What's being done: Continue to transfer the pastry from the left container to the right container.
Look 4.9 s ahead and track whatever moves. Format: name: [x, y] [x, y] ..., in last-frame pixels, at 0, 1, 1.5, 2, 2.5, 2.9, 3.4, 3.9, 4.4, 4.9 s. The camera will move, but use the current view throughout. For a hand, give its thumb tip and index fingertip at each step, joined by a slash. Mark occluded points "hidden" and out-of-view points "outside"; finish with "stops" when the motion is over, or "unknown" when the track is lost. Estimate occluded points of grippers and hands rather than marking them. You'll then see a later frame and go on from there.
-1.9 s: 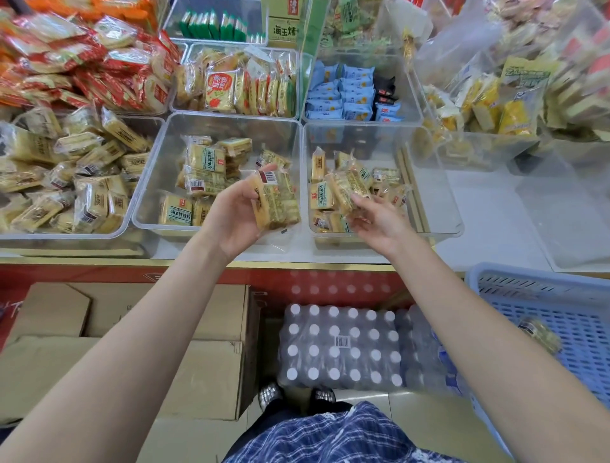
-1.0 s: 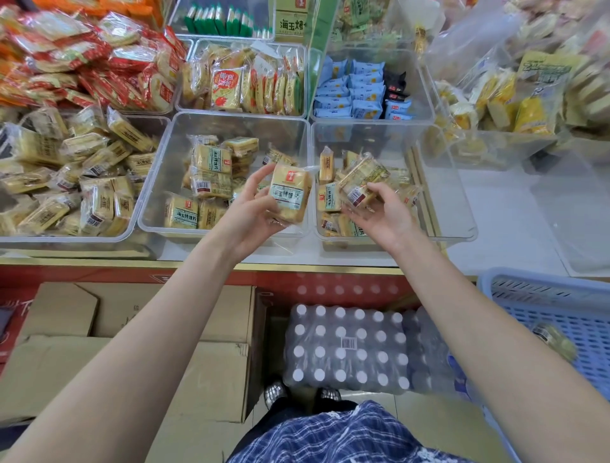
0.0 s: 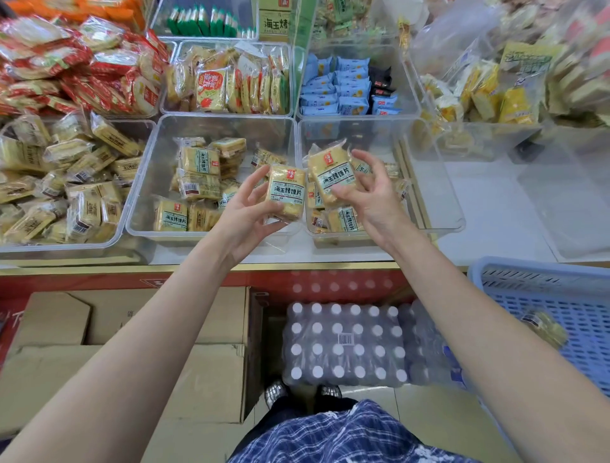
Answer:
wrapped yellow pastry: [286, 191] [362, 178] [362, 178] [362, 178] [362, 178] hidden hidden hidden hidden hidden
wrapped yellow pastry: [333, 173] [389, 184] [419, 207] stops
wrapped yellow pastry: hidden [257, 192] [257, 192] [253, 185] [267, 194] [275, 201] [306, 212] [308, 200] [322, 171] [355, 154]
left hand: [284, 207]/[275, 169] [346, 165]/[347, 158] [182, 213]/[179, 212] [184, 212]/[186, 226] [246, 183]/[241, 166] [259, 202]/[263, 188] [291, 235]/[296, 206] [295, 222]/[296, 200] [312, 186]/[305, 166] [220, 201]/[224, 193]
right hand: [330, 192]/[346, 157] [413, 193]/[406, 179] [282, 177]/[272, 174] [248, 200]/[265, 184] [281, 204]/[270, 172] [300, 201]/[301, 197] [327, 195]/[330, 194] [331, 188]/[335, 187] [334, 167]/[339, 159] [364, 162]/[365, 158]

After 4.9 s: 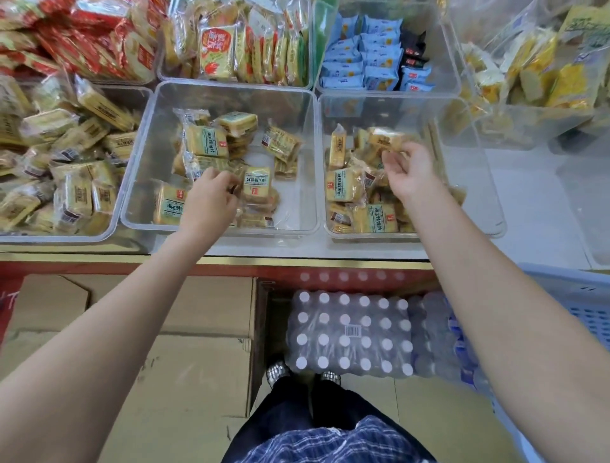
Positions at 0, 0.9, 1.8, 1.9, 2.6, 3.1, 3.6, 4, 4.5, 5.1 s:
wrapped yellow pastry: [256, 183] [265, 174] [324, 187] [327, 190] [414, 151] hidden hidden hidden hidden hidden
wrapped yellow pastry: [255, 221] [255, 221] [255, 221] [255, 221] [255, 221] [255, 221] [261, 219] [271, 180] [296, 184] [304, 190]
left hand: [228, 191]/[233, 180] [191, 197]/[186, 194] [290, 189]/[290, 194] [291, 191]/[295, 195] [283, 202]/[292, 200] [200, 206]/[194, 201] [200, 222]/[197, 235] [203, 202]/[199, 199] [281, 196]/[278, 180] [274, 179]/[276, 174]
right hand: [397, 152]/[399, 147] [267, 173]/[272, 155] [348, 198]/[348, 171] [353, 197]/[359, 184] [429, 183]/[424, 171] [301, 168]/[293, 163] [266, 230]/[256, 211] [266, 185]/[268, 167] [313, 191]/[313, 162] [318, 205]/[334, 186]

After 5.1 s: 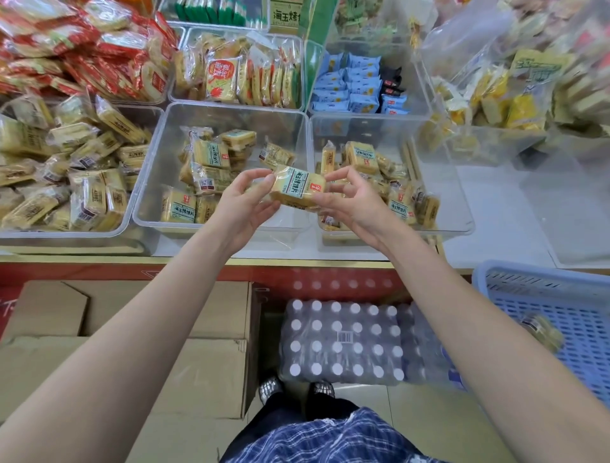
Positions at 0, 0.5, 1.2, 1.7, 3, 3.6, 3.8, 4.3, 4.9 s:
wrapped yellow pastry: [298, 187] [327, 177] [332, 178] [383, 187] hidden hidden hidden hidden hidden
wrapped yellow pastry: [276, 156] [276, 156] [276, 156] [276, 156] [271, 147] [331, 161] [342, 160] [350, 174] [329, 163]
wrapped yellow pastry: [280, 178] [280, 178] [280, 178] [280, 178] [266, 172] [292, 169] [298, 170] [300, 174] [302, 188]
left hand: [273, 178]/[274, 174] [298, 179]/[300, 174] [294, 182]/[293, 182] [296, 198]/[300, 196] [208, 201]/[197, 191] [288, 191]/[270, 154] [286, 186]/[276, 151] [294, 173]/[294, 139] [299, 169]/[309, 170]
right hand: [310, 198]/[323, 183] [344, 185]/[359, 164] [360, 171]/[369, 178] [391, 179]/[395, 168] [264, 188]/[260, 162] [317, 183]/[322, 159] [328, 182]/[339, 143] [351, 178]/[349, 165] [327, 173]/[343, 151]

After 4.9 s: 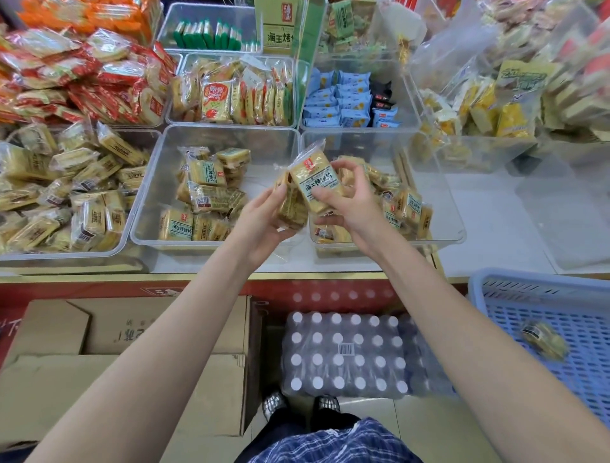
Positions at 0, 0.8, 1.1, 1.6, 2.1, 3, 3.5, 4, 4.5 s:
wrapped yellow pastry: [315, 179] [336, 167] [347, 172] [404, 184] [413, 203] hidden hidden hidden hidden
wrapped yellow pastry: [291, 204] [300, 199] [296, 195] [347, 189] [390, 180] hidden hidden hidden hidden
wrapped yellow pastry: [233, 157] [233, 157] [233, 157] [233, 157] [233, 157] [231, 156] [265, 180] [271, 192] [271, 194]
left hand: [286, 186]/[298, 186] [289, 193]/[301, 185] [293, 193]/[297, 187] [346, 198]/[341, 177] [370, 198]/[379, 177] [208, 216]/[199, 204] [210, 215]/[203, 202] [243, 201]/[244, 186] [242, 201]/[239, 193]
right hand: [313, 189]/[328, 167] [349, 173]/[334, 173] [363, 177]/[350, 188] [407, 205]/[413, 195] [426, 192]/[424, 180] [228, 168]/[235, 144] [265, 191]/[265, 171] [279, 208]/[278, 178] [293, 197]/[297, 179]

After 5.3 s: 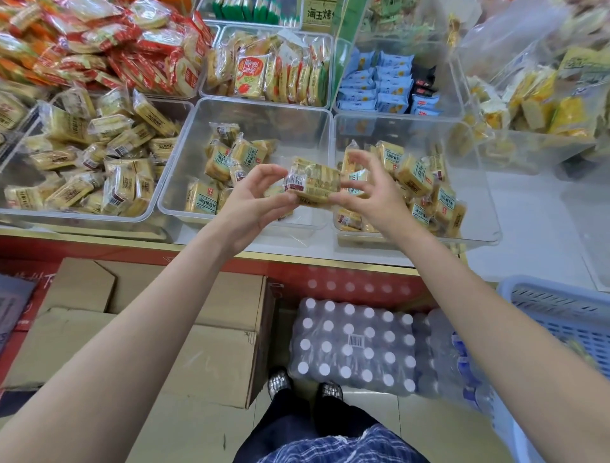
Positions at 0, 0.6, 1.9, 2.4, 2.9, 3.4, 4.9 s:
wrapped yellow pastry: [313, 180] [394, 148] hidden hidden hidden hidden hidden
wrapped yellow pastry: [278, 203] [278, 203] [276, 201] [288, 168] [290, 181] [301, 190] [317, 198]
left hand: [297, 198]/[289, 177] [253, 197]/[259, 192] [237, 193]/[231, 185] [246, 182]/[243, 171] [269, 188]/[272, 172] [281, 189]/[282, 178] [299, 181]/[299, 179]
right hand: [328, 195]/[341, 159] [397, 160]/[409, 146] [268, 205]/[278, 178] [282, 168]/[294, 149] [300, 158]/[296, 150] [322, 167]/[317, 168] [318, 217]/[316, 177]

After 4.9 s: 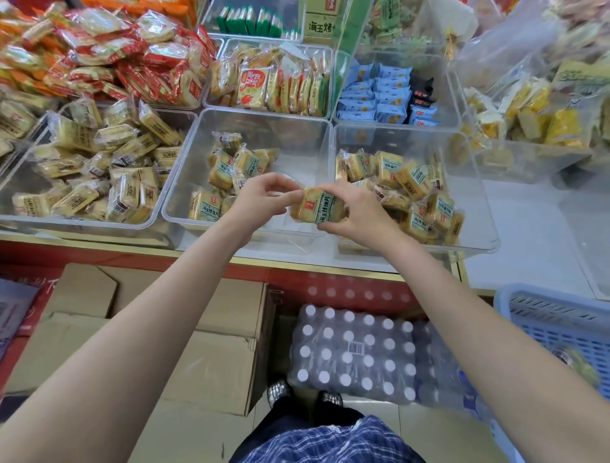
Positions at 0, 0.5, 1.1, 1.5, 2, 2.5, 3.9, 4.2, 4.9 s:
wrapped yellow pastry: [317, 206] [310, 199] [371, 153] [374, 152] [374, 152] [374, 152] [374, 152] [374, 152] hidden
wrapped yellow pastry: hidden hidden hidden hidden [243, 180] [264, 184] [264, 177] [273, 193] [249, 176]
wrapped yellow pastry: [248, 163] [248, 163] [248, 163] [248, 163] [246, 160] [282, 165] [316, 196] [327, 182] [308, 157]
left hand: [300, 190]/[299, 188] [279, 188]/[274, 191] [273, 196]/[279, 193] [255, 201]/[259, 196] [222, 208]/[207, 189] [219, 210]/[206, 190] [250, 193]/[235, 156] [261, 195]/[256, 176] [236, 182]/[223, 158]
right hand: [318, 225]/[315, 186] [332, 211]/[335, 189] [390, 179]/[394, 174] [369, 175]/[363, 166] [250, 207]/[228, 167] [253, 199]/[266, 172] [317, 202]/[312, 167] [324, 182]/[339, 173] [322, 163]/[333, 136]

